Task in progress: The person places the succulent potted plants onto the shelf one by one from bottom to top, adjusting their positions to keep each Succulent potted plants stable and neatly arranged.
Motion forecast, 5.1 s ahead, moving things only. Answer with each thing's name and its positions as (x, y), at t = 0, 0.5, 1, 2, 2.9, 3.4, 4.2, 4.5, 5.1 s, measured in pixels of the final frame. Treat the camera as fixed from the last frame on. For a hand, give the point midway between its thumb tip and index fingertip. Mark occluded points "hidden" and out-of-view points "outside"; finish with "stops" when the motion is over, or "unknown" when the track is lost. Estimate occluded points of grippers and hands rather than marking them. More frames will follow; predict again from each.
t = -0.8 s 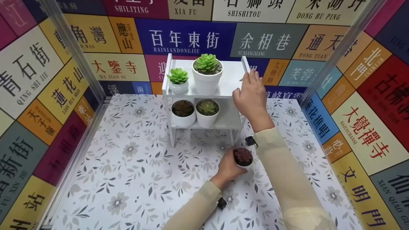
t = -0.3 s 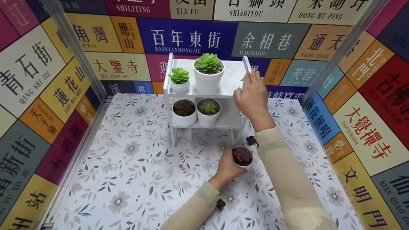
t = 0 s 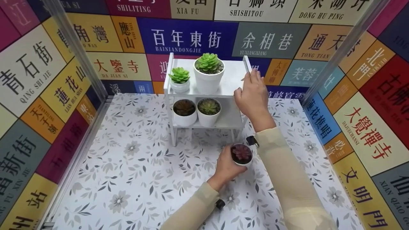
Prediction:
red succulent in white pot: (242, 155) (238, 151) (235, 146) (231, 133) (232, 127) (232, 125) (231, 123) stops
left hand: (244, 152) (241, 147) (239, 143) (235, 131) (236, 125) (236, 124) (235, 124) stops

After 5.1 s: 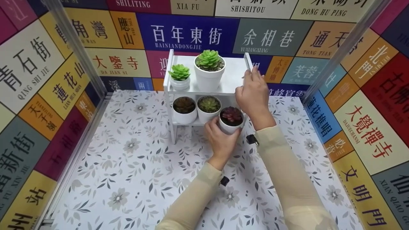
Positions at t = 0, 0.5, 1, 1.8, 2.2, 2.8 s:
red succulent in white pot: (231, 119) (231, 118) (231, 115) (232, 110) stops
left hand: (233, 120) (234, 119) (232, 118) (233, 117) (233, 119) (213, 146)

